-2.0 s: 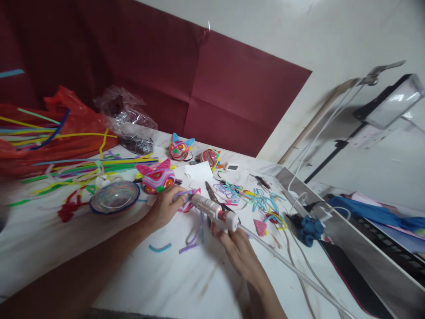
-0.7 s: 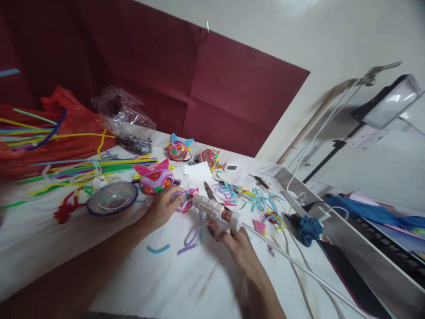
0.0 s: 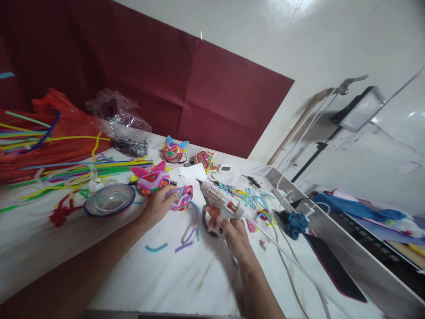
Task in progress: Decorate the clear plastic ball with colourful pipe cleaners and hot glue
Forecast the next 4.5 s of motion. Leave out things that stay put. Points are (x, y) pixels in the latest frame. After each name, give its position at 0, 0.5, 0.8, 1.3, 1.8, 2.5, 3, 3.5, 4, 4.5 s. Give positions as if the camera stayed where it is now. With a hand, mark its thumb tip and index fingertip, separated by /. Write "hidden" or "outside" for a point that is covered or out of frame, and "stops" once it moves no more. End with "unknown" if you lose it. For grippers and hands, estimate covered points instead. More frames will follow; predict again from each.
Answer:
white hot glue gun: (221, 202) (215, 197) (212, 202) (214, 208) (216, 215) (216, 215) hidden hidden hidden hidden
clear plastic ball partly covered in pink and purple pipe cleaners: (181, 198) (180, 190) (179, 189) (180, 192) (182, 192) (183, 193) (183, 198) (182, 200) stops
left hand: (179, 193)/(179, 192) (174, 186)/(176, 185) (173, 186)/(175, 184) (176, 190)/(177, 188) (178, 193)/(180, 190) (179, 195)/(180, 191) (182, 194)/(181, 193) (182, 197)/(183, 196) (182, 199)/(183, 198) (184, 200)/(184, 200)
right hand: (217, 215)/(207, 216) (219, 207)/(218, 198) (217, 213)/(215, 205) (187, 200)/(185, 200) (183, 198)/(179, 198) (185, 199)/(178, 198) (192, 195)/(186, 193) stops

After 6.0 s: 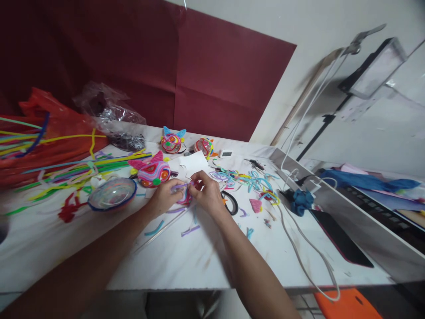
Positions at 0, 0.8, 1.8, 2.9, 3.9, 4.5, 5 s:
left hand: (183, 192)/(185, 190) (180, 195)/(185, 185) (179, 200)/(188, 184) (182, 200)/(190, 186) (187, 200)/(188, 183) (186, 200)/(188, 184) (182, 202)/(189, 184)
right hand: (191, 186)/(191, 181) (188, 188)/(192, 179) (193, 188)/(200, 178) stops

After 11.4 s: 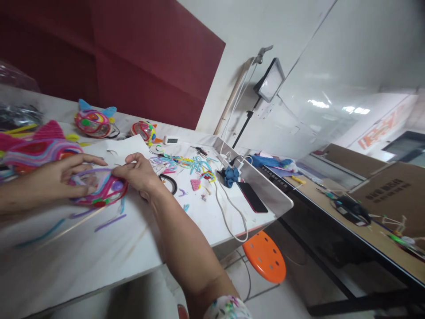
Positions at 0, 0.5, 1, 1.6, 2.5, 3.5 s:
right hand: (100, 174)/(126, 161) (103, 175)/(127, 161) (110, 175)/(128, 163) (109, 174)/(127, 164) (108, 176)/(124, 166) (128, 154)/(129, 158)

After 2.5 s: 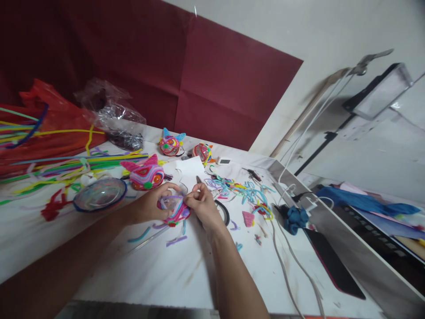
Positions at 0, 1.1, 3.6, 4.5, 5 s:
white hot glue gun: hidden (202, 215) (210, 203) (237, 191) (207, 204)
clear plastic ball partly covered in pink and purple pipe cleaners: (174, 207) (175, 204) (173, 193) stops
left hand: (170, 214)/(179, 193) (172, 211)/(177, 189) (172, 196)/(171, 175) stops
right hand: (185, 201)/(194, 191) (200, 184)/(199, 186) (212, 218)/(217, 207) (237, 212)/(230, 201) (210, 232)/(199, 218)

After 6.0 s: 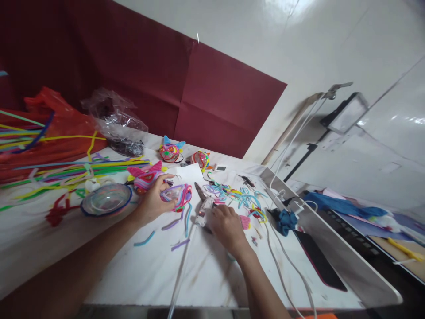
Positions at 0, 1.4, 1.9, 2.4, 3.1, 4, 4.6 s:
white hot glue gun: (206, 209) (207, 225) (207, 225) (207, 225) (207, 225) (207, 225) (206, 212)
clear plastic ball partly covered in pink and purple pipe cleaners: (177, 196) (178, 202) (180, 205) (181, 209) (181, 209) (181, 205) (178, 198)
left hand: (177, 200)/(175, 179) (177, 207)/(181, 184) (178, 210)/(184, 185) (180, 215)/(187, 189) (178, 216)/(187, 190) (178, 209)/(181, 183) (178, 202)/(176, 178)
right hand: (214, 223)/(208, 213) (190, 198)/(191, 196) (189, 202)/(191, 191) unknown

